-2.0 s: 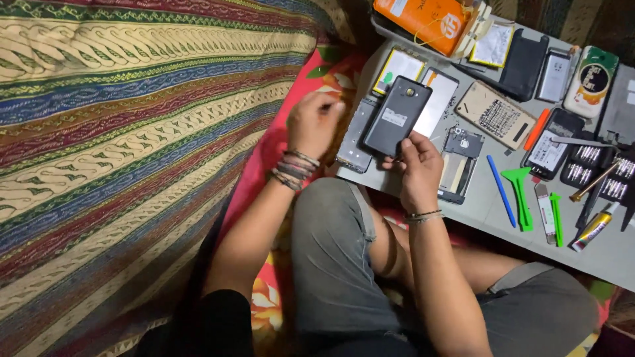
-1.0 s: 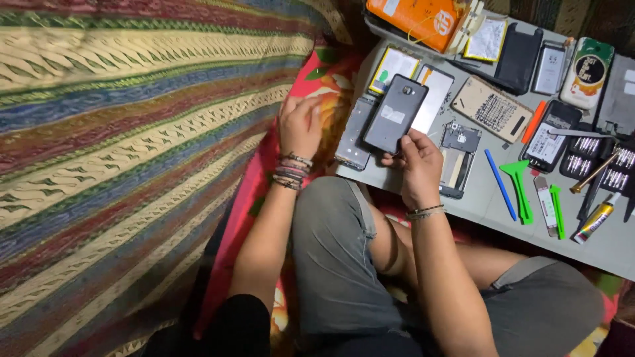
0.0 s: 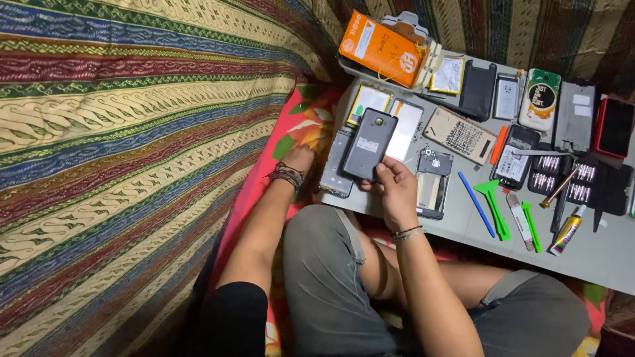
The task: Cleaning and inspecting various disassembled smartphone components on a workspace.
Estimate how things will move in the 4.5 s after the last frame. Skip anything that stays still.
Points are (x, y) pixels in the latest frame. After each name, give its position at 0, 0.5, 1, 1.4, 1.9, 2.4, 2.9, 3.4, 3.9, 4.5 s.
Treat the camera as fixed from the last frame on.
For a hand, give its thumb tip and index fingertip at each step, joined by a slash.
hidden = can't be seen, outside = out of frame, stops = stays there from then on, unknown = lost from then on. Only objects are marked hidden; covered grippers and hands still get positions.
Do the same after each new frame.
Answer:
black phone with white label: (369, 145) (369, 144) (369, 142) (370, 141) (369, 144) (367, 143) (368, 144) (364, 145) (392, 145) (434, 182)
left hand: (305, 154)/(307, 156) (302, 152)/(303, 155) (305, 125)/(305, 122) (363, 160)/(360, 160) (347, 153)/(354, 149) (287, 144)/(291, 140) (304, 160)/(305, 158) (300, 149)/(296, 149) (398, 168)/(391, 167) (415, 186)/(413, 175)
right hand: (381, 167)/(376, 160) (381, 166)/(376, 160) (382, 164)/(377, 157) (379, 166)/(375, 158) (381, 165)/(377, 158) (379, 164)/(376, 158) (380, 165)/(376, 158) (376, 167)/(372, 158) (398, 175)/(395, 165) (443, 208)/(437, 197)

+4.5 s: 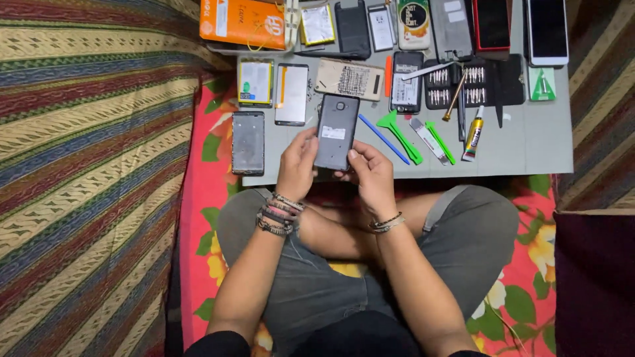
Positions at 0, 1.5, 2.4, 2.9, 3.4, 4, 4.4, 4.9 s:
black phone with white label: (335, 132) (361, 93) (360, 96) (357, 95) (356, 90) (353, 92) stops
left hand: (314, 141)/(316, 132) (341, 102)/(352, 97) (341, 108)/(350, 103) stops
right hand: (353, 153)/(348, 145) (421, 105)/(401, 89) (359, 106)/(365, 106) (350, 113)/(353, 112) (363, 110)/(358, 97) (411, 113)/(409, 99) (403, 115)/(400, 97) (411, 99)/(407, 91)

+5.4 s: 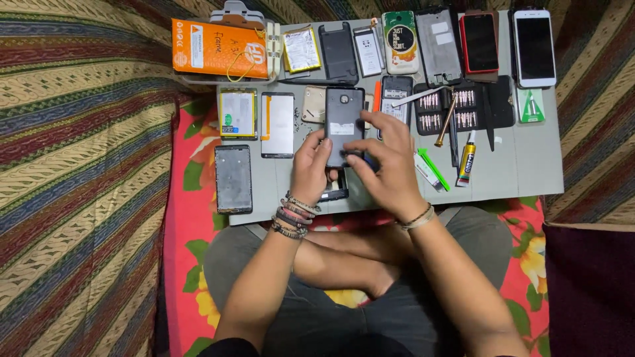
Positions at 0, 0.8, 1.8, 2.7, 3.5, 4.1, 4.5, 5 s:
gold precision screwdriver: (446, 122) (446, 122) (446, 122) (446, 122) (442, 130) (435, 119) (426, 120) (426, 123)
right hand: (347, 154)/(345, 147) (407, 143)/(403, 131) (411, 154)/(408, 141) (427, 152)/(436, 143) (447, 124)/(444, 122) (439, 121)/(449, 112) (434, 120)/(445, 111) (423, 122)/(424, 117)

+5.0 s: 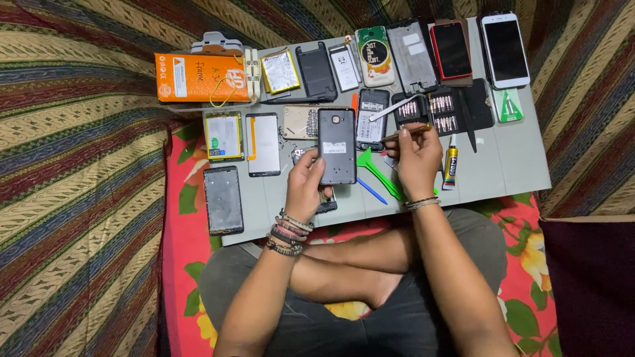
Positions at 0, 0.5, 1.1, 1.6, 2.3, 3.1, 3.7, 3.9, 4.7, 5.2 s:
gold precision screwdriver: (409, 132) (402, 133) (397, 143) (398, 143) (397, 139) stops
right hand: (406, 132)/(406, 126) (398, 132)/(398, 129) (391, 141)/(389, 139) (394, 141)/(394, 139) (392, 140)/(391, 137) (387, 141)/(384, 135) stops

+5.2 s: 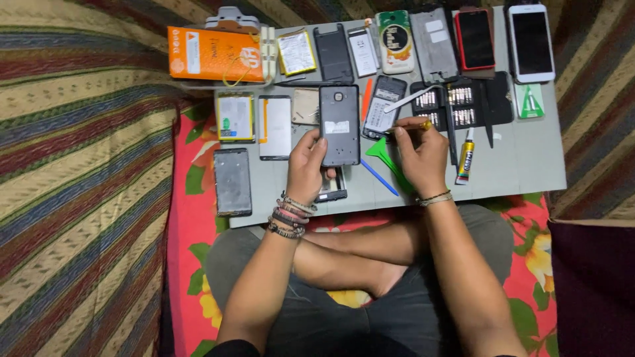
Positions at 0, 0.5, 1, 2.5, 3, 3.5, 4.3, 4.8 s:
black phone with white label: (339, 125) (248, 139) (259, 157) (269, 161) stops
left hand: (321, 139)/(330, 132) (231, 158)/(239, 149) (248, 177)/(245, 163) (359, 143)/(366, 125) (357, 142)/(367, 126) (362, 133)/(366, 126) (371, 120)/(368, 118) (374, 132)/(374, 123)
right hand: (401, 130)/(398, 125) (389, 129)/(387, 123) (389, 129)/(388, 122) (395, 129)/(392, 124) (390, 127)/(387, 120) (395, 126)/(393, 118) (407, 121)/(405, 112) (415, 123)/(413, 116)

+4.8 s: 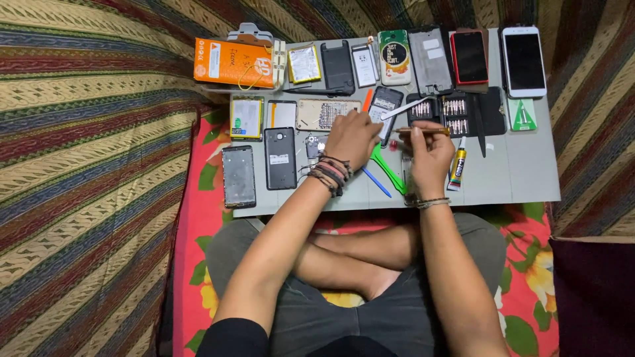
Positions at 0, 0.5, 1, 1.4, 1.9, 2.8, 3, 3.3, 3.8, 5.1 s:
gold precision screwdriver: (422, 131) (425, 139) (408, 142) (403, 142) (404, 142) (415, 140) (418, 139) (411, 142) (407, 140) (404, 143)
left hand: (379, 137)/(379, 130) (374, 132)/(375, 135) (364, 138)/(366, 142) (367, 141)/(369, 143) (371, 141)/(369, 141) (370, 140)/(370, 139) (369, 138)/(369, 141) (370, 140)/(371, 142) (371, 139)/(372, 140) (378, 133)/(373, 135)
right hand: (417, 129)/(415, 123) (421, 138)/(419, 134) (399, 141)/(398, 137) (395, 143)/(394, 138) (395, 142)/(394, 136) (407, 139)/(405, 136) (412, 138)/(410, 135) (402, 139)/(401, 137) (400, 139)/(398, 136) (394, 140)/(395, 137)

